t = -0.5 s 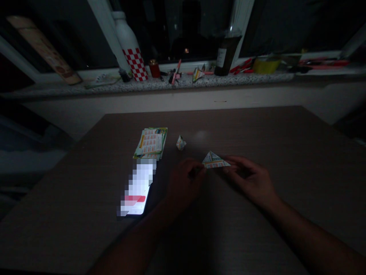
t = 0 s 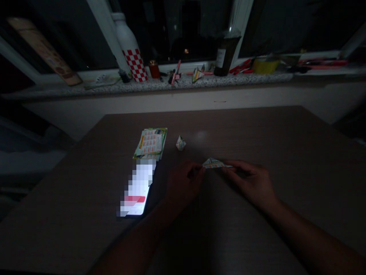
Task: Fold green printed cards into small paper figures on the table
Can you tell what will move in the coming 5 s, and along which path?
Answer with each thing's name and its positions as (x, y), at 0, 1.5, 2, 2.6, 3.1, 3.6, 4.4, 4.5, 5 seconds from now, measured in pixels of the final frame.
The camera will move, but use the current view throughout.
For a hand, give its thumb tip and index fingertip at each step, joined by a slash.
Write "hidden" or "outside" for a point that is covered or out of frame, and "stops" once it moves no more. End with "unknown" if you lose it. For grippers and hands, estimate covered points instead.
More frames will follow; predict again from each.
folded green printed card: (215, 163) (224, 174) (228, 188) (230, 194) (212, 162) (219, 173) (217, 172) (216, 172) (218, 178)
left hand: (203, 170)/(202, 169) (226, 194)/(225, 187) (220, 187)/(216, 175) (225, 199)/(224, 187) (210, 170)/(207, 167) (210, 182)/(217, 173) (209, 180)/(210, 171) (212, 183)/(209, 164) (217, 182)/(216, 178)
right hand: (224, 170)/(222, 163) (225, 174)/(219, 167) (222, 183)/(219, 173) (217, 194)/(214, 175) (224, 181)/(221, 171) (228, 187)/(220, 185) (226, 177)/(225, 173) (226, 178)/(225, 173) (224, 183)/(223, 175)

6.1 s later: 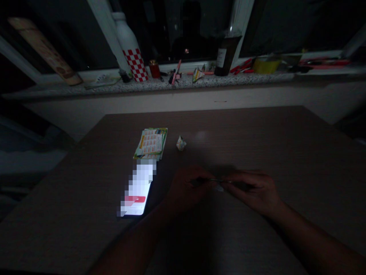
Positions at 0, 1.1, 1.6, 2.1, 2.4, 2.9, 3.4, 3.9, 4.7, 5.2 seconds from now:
left hand: (216, 183)/(216, 184) (214, 181)/(211, 181) (213, 182)/(212, 177) (212, 180)/(209, 179) (213, 183)/(213, 186) (219, 191)/(222, 194) (216, 186)/(217, 187) (220, 191)/(222, 192) (206, 171)/(204, 172) (208, 171)/(204, 171)
right hand: (225, 184)/(222, 184) (226, 181)/(227, 183) (228, 182)/(228, 183) (229, 181)/(229, 182) (228, 186)/(226, 180) (228, 190)/(229, 194) (230, 187)/(230, 186) (227, 191)/(228, 193) (227, 180)/(227, 180) (220, 182)/(216, 181)

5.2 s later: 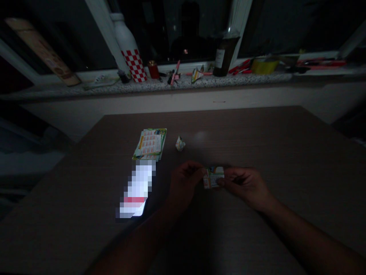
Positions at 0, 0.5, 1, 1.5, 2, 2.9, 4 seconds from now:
folded green printed card: (214, 177) (219, 177) (219, 183) (220, 184) (215, 181) (215, 177) (219, 190)
left hand: (207, 170)/(203, 170) (210, 180)/(208, 177) (216, 185)/(219, 186) (216, 184)/(218, 186) (207, 172)/(206, 174) (212, 180)/(211, 179) (212, 181)/(211, 183)
right hand: (219, 182)/(215, 180) (224, 175)/(223, 173) (223, 188)/(223, 187) (227, 189)/(229, 190) (223, 181)/(221, 172) (224, 175)/(222, 172) (222, 184)/(220, 184)

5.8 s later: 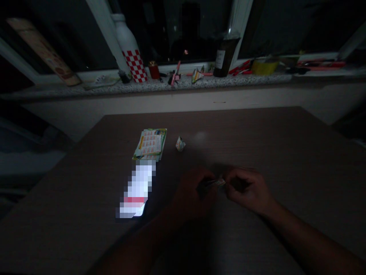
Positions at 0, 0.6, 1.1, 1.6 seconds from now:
left hand: (215, 188)/(216, 183) (218, 182)/(219, 185) (208, 171)/(208, 171) (210, 174)/(207, 175)
right hand: (226, 186)/(228, 187) (226, 186)/(229, 188) (222, 178)/(219, 179) (222, 172)/(222, 180)

